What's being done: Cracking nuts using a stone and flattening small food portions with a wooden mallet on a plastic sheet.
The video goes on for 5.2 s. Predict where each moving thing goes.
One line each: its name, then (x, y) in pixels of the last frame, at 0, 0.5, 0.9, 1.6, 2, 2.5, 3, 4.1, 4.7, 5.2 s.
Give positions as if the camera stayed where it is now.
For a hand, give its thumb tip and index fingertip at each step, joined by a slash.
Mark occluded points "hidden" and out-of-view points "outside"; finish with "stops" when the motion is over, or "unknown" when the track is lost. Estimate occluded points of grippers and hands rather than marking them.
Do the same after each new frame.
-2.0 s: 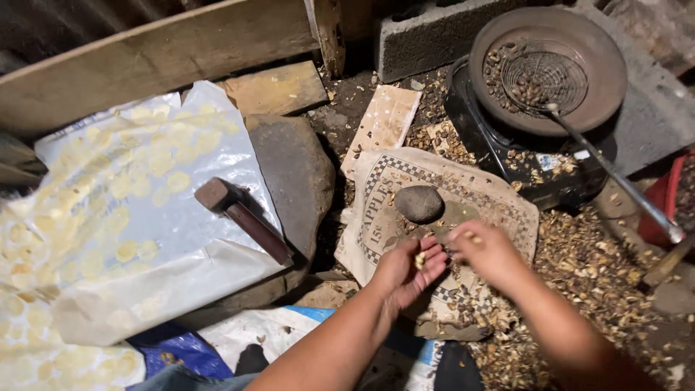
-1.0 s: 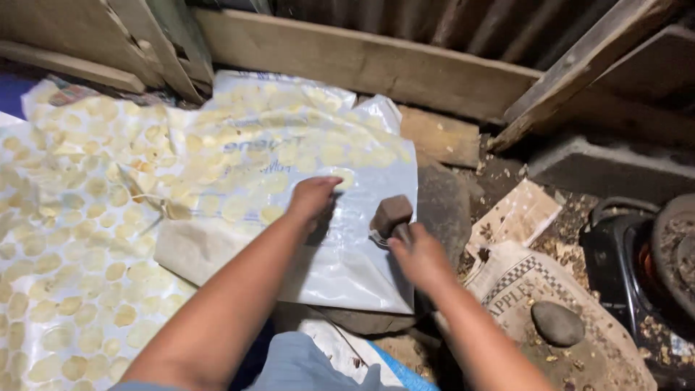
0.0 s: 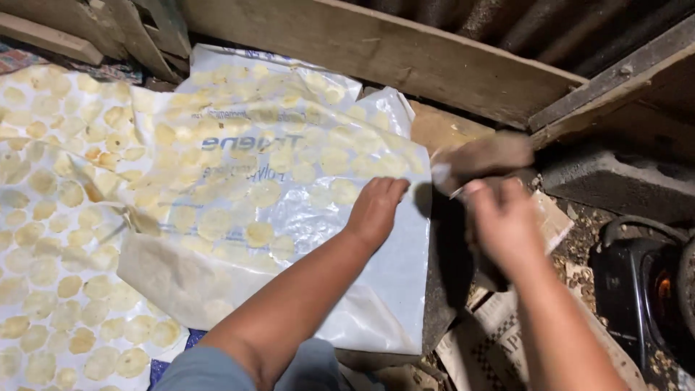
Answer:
wooden-handled mallet: (485, 172) (438, 186) (436, 189) (436, 185) (398, 203) (413, 184) (410, 198) (392, 199) (385, 220) (376, 224)
left hand: (401, 196)/(406, 185) (381, 214)/(376, 208) (380, 205)/(374, 200) (369, 202)/(368, 200) (364, 225)/(354, 194) (408, 295)/(405, 288) (404, 313)/(410, 307) (347, 222)/(345, 216) (316, 234)/(322, 228) (331, 236)/(330, 210)
right hand: (462, 190)/(477, 196) (426, 199)/(445, 206) (418, 205)/(439, 213) (416, 197)/(437, 204) (386, 216)/(409, 217) (399, 200)/(423, 197) (402, 212)/(423, 211) (379, 209)/(398, 218) (375, 237)/(396, 243) (375, 246)/(398, 242)

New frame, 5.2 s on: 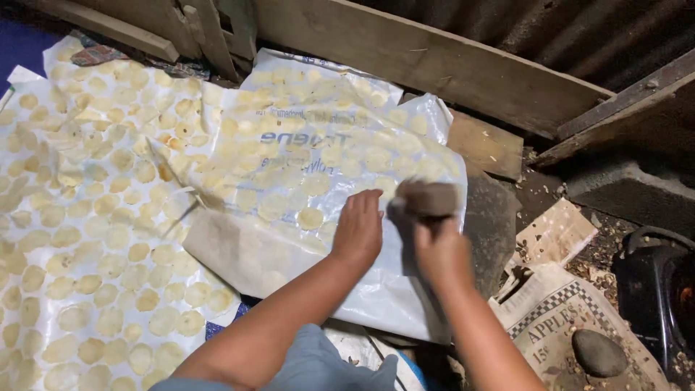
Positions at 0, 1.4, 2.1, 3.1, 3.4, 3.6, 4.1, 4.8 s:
wooden-handled mallet: (430, 209) (398, 234) (422, 244) stops
round gray stone: (599, 353) (599, 353) (599, 353) outside stops
left hand: (385, 219)/(386, 196) outside unknown
right hand: (428, 227)/(447, 227) (401, 256)/(421, 242) outside/(587, 369) outside outside outside outside outside

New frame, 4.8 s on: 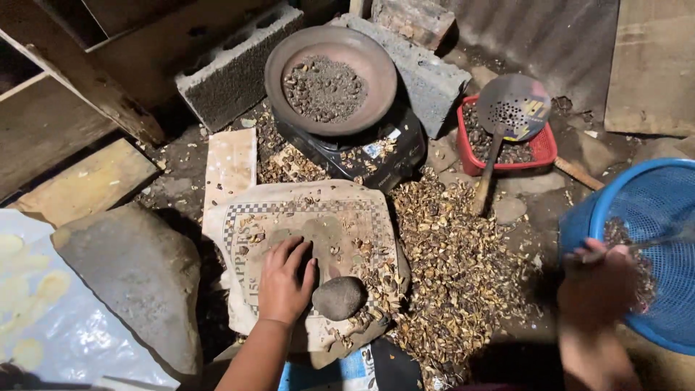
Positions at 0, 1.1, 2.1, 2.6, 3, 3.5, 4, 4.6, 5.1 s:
round gray stone: (339, 298) (339, 298) (339, 298) (339, 298) (339, 298) (344, 249) (322, 244) (308, 243) (316, 243)
perforated metal spatula: (501, 130) (386, 70) (384, 73) (351, 79) (350, 101) stops
left hand: (312, 262)/(307, 243) (307, 267)/(299, 247) (305, 265)/(299, 246) (306, 268)/(297, 245) (302, 264)/(300, 247) (319, 262)/(311, 253) (306, 262)/(302, 252) stops
right hand: (615, 246)/(589, 244) (425, 119)/(419, 101) (417, 133)/(414, 115) (414, 148)/(409, 126) (364, 198)/(364, 173) (344, 261)/(341, 234) (318, 252)/(317, 228) (313, 261)/(304, 236) (317, 259)/(311, 234)

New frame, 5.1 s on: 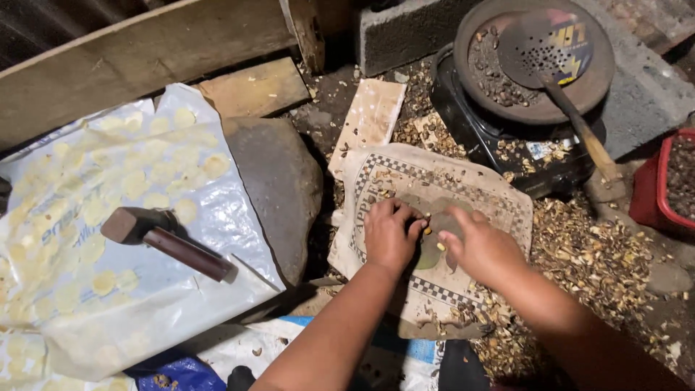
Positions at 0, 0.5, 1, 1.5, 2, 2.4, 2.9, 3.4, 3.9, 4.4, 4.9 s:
round gray stone: (451, 222) (438, 210) (441, 213) (439, 205) (436, 214) (412, 207) (425, 210) (416, 198) (421, 209) (413, 202) (414, 205)
left hand: (423, 226)/(417, 222) (406, 229)/(405, 215) (403, 220)/(400, 216) (399, 219)/(398, 213) (397, 217)/(397, 211) (402, 226)/(394, 213) (401, 212)/(395, 209) (386, 223)/(386, 211) (401, 216)/(394, 212) (387, 223)/(388, 213) (391, 225)/(386, 224)
right hand: (443, 237)/(442, 210) (431, 223)/(434, 196) (430, 214)/(440, 195) (429, 216)/(434, 192) (436, 224)/(436, 202) (415, 216)/(413, 191) (424, 220)/(421, 197) (414, 207)/(416, 182) (419, 221)/(418, 198) (413, 205)/(415, 184) (415, 207)/(418, 185)

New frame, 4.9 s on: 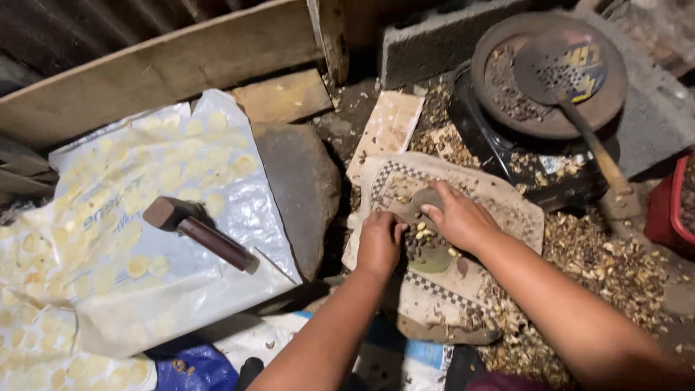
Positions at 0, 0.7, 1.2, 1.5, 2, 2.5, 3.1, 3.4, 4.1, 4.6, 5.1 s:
round gray stone: (429, 203) (434, 201) (424, 213) (460, 212) (450, 211) (451, 214) (491, 216) stops
left hand: (406, 223)/(400, 222) (396, 218)/(403, 209) (398, 214)/(400, 206) (430, 219)/(425, 210) (402, 227)/(403, 214) (403, 219)/(402, 213) (435, 236)/(436, 233) (413, 283)/(417, 278) (423, 317)/(430, 304) (431, 302)/(433, 290) (428, 302)/(431, 291)
right hand: (430, 205)/(433, 185) (429, 203)/(434, 184) (424, 218)/(434, 198) (457, 217)/(463, 194) (444, 214)/(449, 191) (443, 222)/(448, 196) (454, 238)/(448, 217) (459, 229)/(456, 224) (447, 238)/(444, 215) (469, 236)/(472, 234) (457, 258)/(456, 255)

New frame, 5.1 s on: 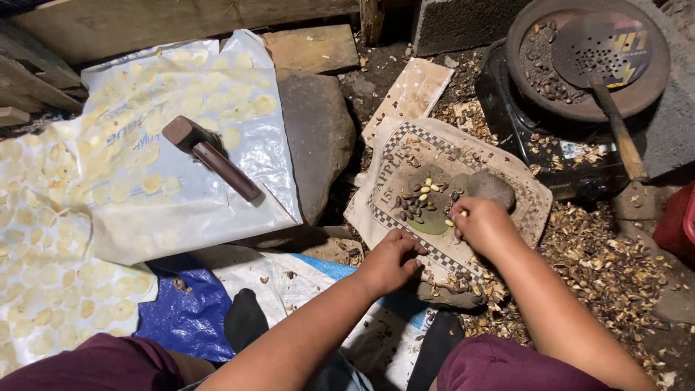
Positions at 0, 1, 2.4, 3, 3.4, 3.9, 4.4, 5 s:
wooden-handled mallet: (207, 153) (207, 153) (207, 153) (207, 153) (207, 153) (203, 145) (279, 113) (273, 107)
handful of pale nut kernels: (427, 189) (427, 189) (411, 240) (399, 234) (284, 196) (139, 146) hidden hidden
left hand: (418, 264)/(423, 254) (412, 212)/(420, 204) (410, 220)/(417, 228) (394, 213)/(408, 215) (361, 125)/(374, 125) (120, 130)/(143, 132) (257, 135)/(259, 138) (225, 131)/(225, 130)
right hand: (454, 226)/(454, 225) (449, 187)/(448, 182) (447, 181)/(447, 173) (432, 191)/(428, 185) (427, 150)/(430, 128) (201, 161)/(218, 150) (277, 130)/(296, 125) (261, 119)/(289, 126)

